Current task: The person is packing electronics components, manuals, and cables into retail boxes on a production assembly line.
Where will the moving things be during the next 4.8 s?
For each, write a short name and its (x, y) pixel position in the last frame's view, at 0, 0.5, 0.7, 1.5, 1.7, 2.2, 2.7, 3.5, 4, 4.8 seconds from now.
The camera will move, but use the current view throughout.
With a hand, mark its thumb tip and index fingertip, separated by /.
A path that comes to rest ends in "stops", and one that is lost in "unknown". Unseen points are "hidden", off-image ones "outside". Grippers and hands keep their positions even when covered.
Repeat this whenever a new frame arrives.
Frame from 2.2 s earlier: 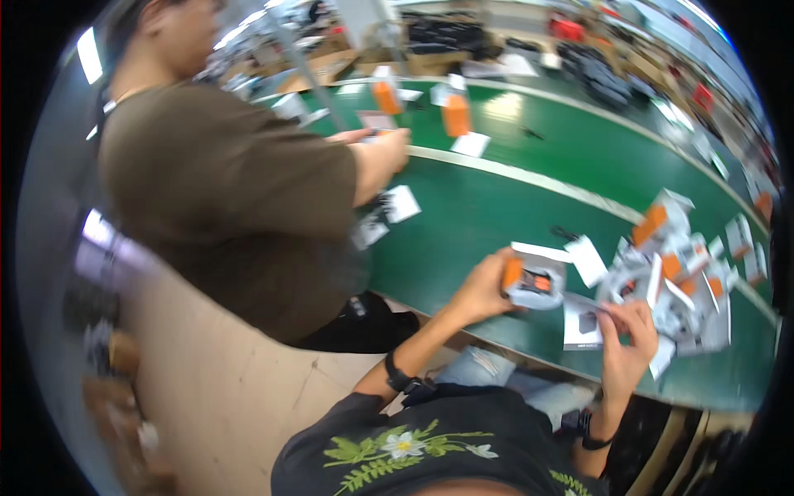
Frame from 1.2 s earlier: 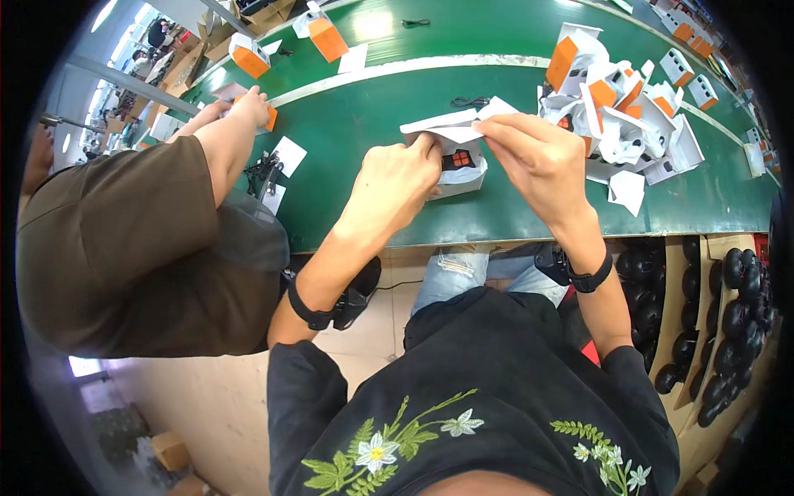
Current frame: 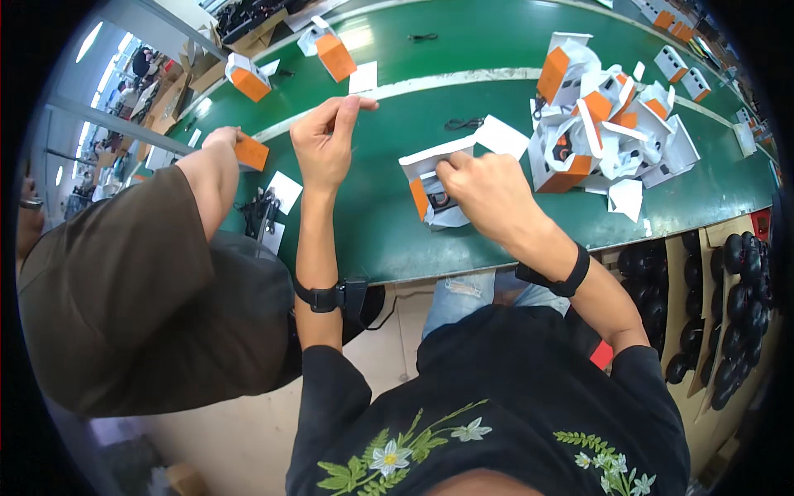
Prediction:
orange and white retail box: (438, 186) (436, 181) (439, 178) (452, 189) (448, 195) (463, 198) (466, 186) (458, 188) (470, 199) (484, 211)
coiled black USB cable: (423, 37) (423, 37) (423, 37) (423, 37) (423, 37) (473, 32) (518, 220) hidden hidden hidden
left hand: (357, 98)/(370, 103) (404, 48)/(410, 60) (440, 47)/(437, 40) (386, 97)/(393, 89) (400, 75)/(433, 68) (434, 49)/(435, 47) (458, 219)/(468, 205) (437, 167)/(413, 129) (450, 210)/(481, 192) (455, 129)/(442, 74)
right hand: (459, 182)/(458, 176) (448, 196)/(449, 188) (443, 204)/(450, 195) (470, 222)/(498, 147) (455, 226)/(473, 156) (474, 227)/(494, 178) (475, 219)/(493, 169) (477, 218)/(474, 191) (486, 226)/(493, 188) (499, 243)/(495, 210)

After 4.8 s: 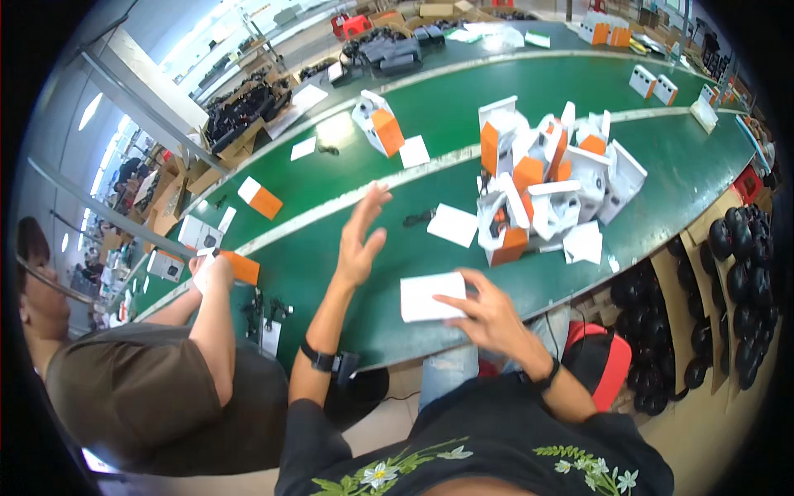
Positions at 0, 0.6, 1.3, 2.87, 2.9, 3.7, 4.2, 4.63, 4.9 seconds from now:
orange and white retail box: (433, 298) (629, 78) (578, 86) stops
orange and white retail box: (378, 124) (372, 141) (405, 261) stops
white instruction manual: (414, 151) (414, 151) (414, 151) (395, 283) (395, 284) (381, 290) (389, 288) (364, 306) (404, 356)
coiled black USB cable: hidden hidden hidden hidden hidden (406, 251) (467, 293) stops
left hand: (391, 234)/(376, 183) (406, 170)/(368, 139) (384, 253)/(357, 229) (384, 292)/(363, 279) (385, 293)/(361, 274) (409, 271)/(352, 234) (405, 306)/(362, 275) (366, 319)/(352, 310) (387, 357)/(388, 351)
right hand: (453, 322)/(439, 296) (651, 84)/(652, 67) (605, 91)/(608, 68) (484, 182)/(483, 180) (483, 175)/(481, 173) (422, 251)/(411, 237) (492, 315)/(474, 302) (492, 309)/(480, 294) (443, 352)/(432, 332)

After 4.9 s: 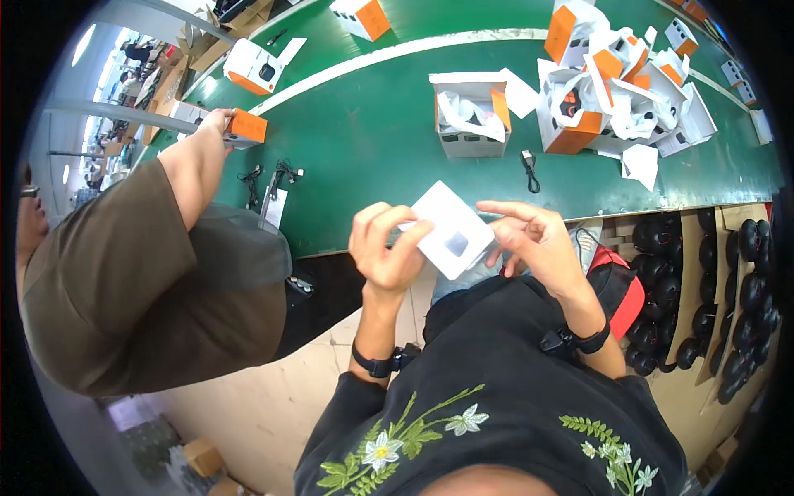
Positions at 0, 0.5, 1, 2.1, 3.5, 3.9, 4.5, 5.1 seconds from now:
white instruction manual: (448, 231) (497, 192) (494, 93) (484, 88) hidden hidden hidden hidden
coiled black USB cable: (531, 172) (531, 172) (531, 172) (531, 172) (531, 172) (531, 172) (504, 156) (470, 98)
left hand: (425, 230)/(430, 221) (496, 193)/(503, 179) (449, 141)/(450, 103) (457, 153)/(465, 129) (445, 160)/(458, 128) (450, 122)/(445, 91) (461, 131)/(465, 107) (461, 110)/(458, 91)
right hand: (496, 233)/(482, 208) (529, 198)/(533, 160) (525, 104)/(517, 86) (517, 115)/(515, 98) (471, 125)/(471, 120) (552, 137)/(550, 117) (502, 166)/(501, 155) (475, 131)/(495, 98)

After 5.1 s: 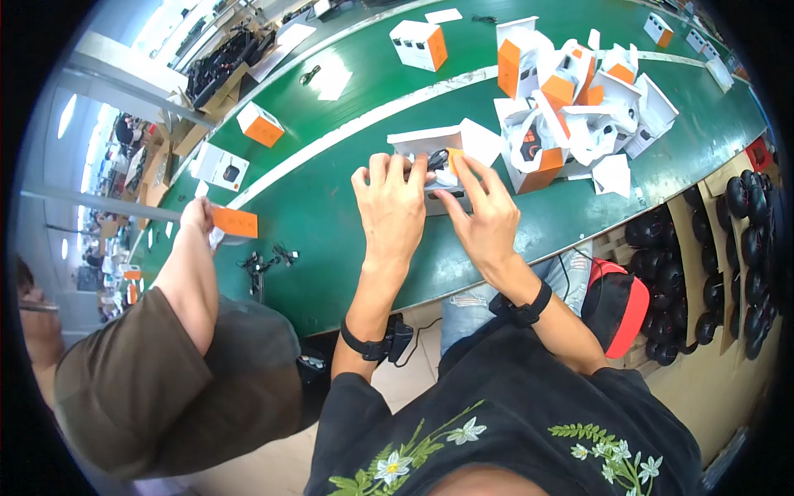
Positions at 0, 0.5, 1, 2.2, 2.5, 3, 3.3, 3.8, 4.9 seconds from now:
orange and white retail box: (432, 170) (440, 166) (434, 168) (597, 197) (664, 27) (607, 28) (627, 18) hidden hidden
closed orange and white retail box: (419, 45) (419, 45) (419, 45) (419, 45) (478, 31) (464, 30) (544, 22) stops
white instruction manual: (443, 16) (443, 16) (443, 16) (443, 16) (443, 16) (443, 16) (443, 16) (443, 16) outside
white instruction manual: (334, 86) (334, 86) (334, 86) (334, 86) (334, 86) (334, 86) (334, 86) (405, 49) (425, 55)
coiled black USB cable: (309, 76) (309, 76) (309, 76) (309, 76) (309, 76) (309, 76) (309, 76) (309, 76) (405, 64)
coiled black USB cable: (484, 20) (484, 20) (484, 20) (484, 20) (484, 20) (484, 20) (500, 8) outside hidden
left hand: (430, 175)/(424, 157) (430, 171)/(437, 159) (415, 153)/(383, 110) (436, 93)/(400, 46) (463, 49)/(480, 8) (458, 51)/(455, 17) (509, 20)/outside (397, 77)/(377, 69) (419, 80)/(411, 75)
right hand: (448, 192)/(460, 157) (465, 180)/(471, 154) (458, 193)/(451, 176) (600, 225)/(619, 159) (671, 29)/(675, 13) (606, 19)/outside (557, 15)/outside (536, 2)/(537, 2) (530, 28)/(512, 11)

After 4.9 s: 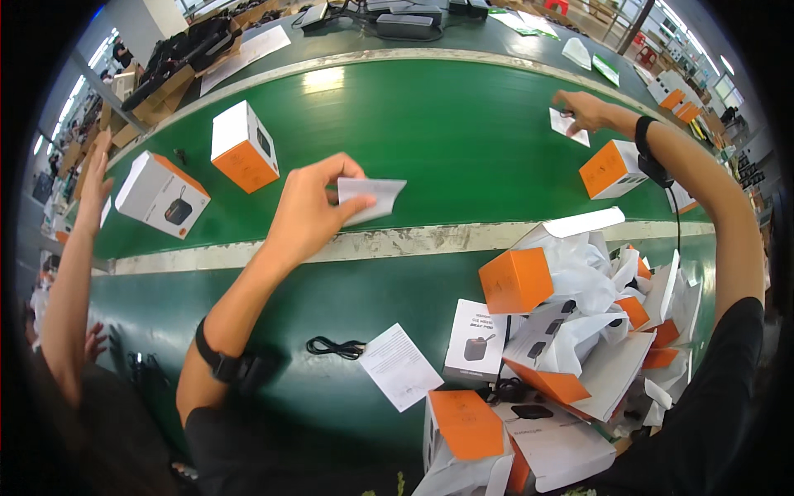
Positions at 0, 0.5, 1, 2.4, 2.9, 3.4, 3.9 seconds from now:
orange and white retail box: (465, 446) (465, 446) (465, 446) (465, 446) outside outside (308, 487)
white instruction manual: (569, 125) (597, 122) hidden outside outside outside hidden
white instruction manual: (370, 200) (296, 350) (309, 369) (375, 441) stops
coiled black USB cable: (333, 195) (270, 348) hidden (291, 400) stops
left hand: (369, 197)/(359, 185) (300, 359)/(284, 342) (318, 383)/(289, 335) outside outside/(279, 462) outside outside/(288, 482)
right hand: (574, 140)/(561, 106) (602, 133)/(596, 109) unknown

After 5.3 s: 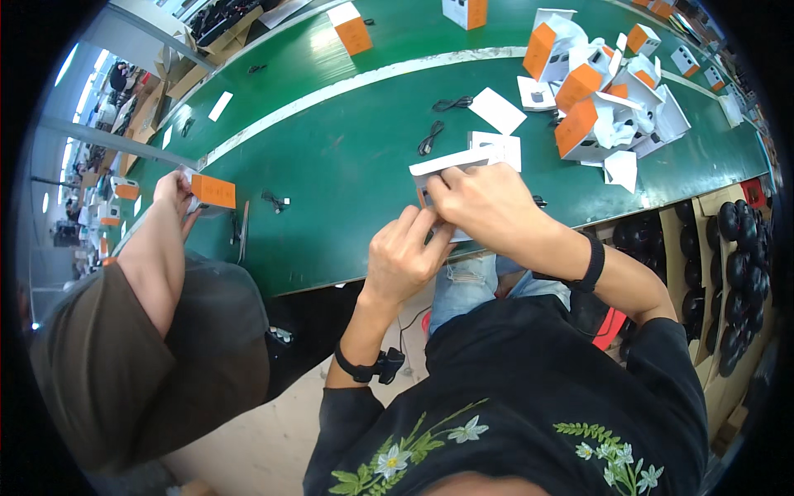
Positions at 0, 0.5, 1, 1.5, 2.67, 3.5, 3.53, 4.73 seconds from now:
orange and white retail box: (449, 188) (448, 186) (445, 185) (461, 197) (450, 184) (457, 188) (458, 187) outside
coiled black USB cable: (431, 138) (431, 138) (417, 141) (448, 254) (441, 188) hidden hidden hidden
coiled black USB cable: (538, 201) (538, 201) (538, 201) hidden hidden hidden hidden (521, 195)
left hand: (449, 239)/(446, 226) (372, 148)/(379, 141) (414, 140)/(430, 134) (430, 253)/(437, 234) (400, 187)/(363, 150) (445, 217)/(454, 190) (445, 214)/(456, 189) (403, 9)/outside
right hand: (453, 205)/(458, 200) (451, 199)/(454, 191) (453, 204)/(453, 196) (509, 205)/(499, 178) (478, 215)/(473, 193) (487, 211)/(483, 188) (486, 209)/(482, 188) (522, 223)/(522, 197)

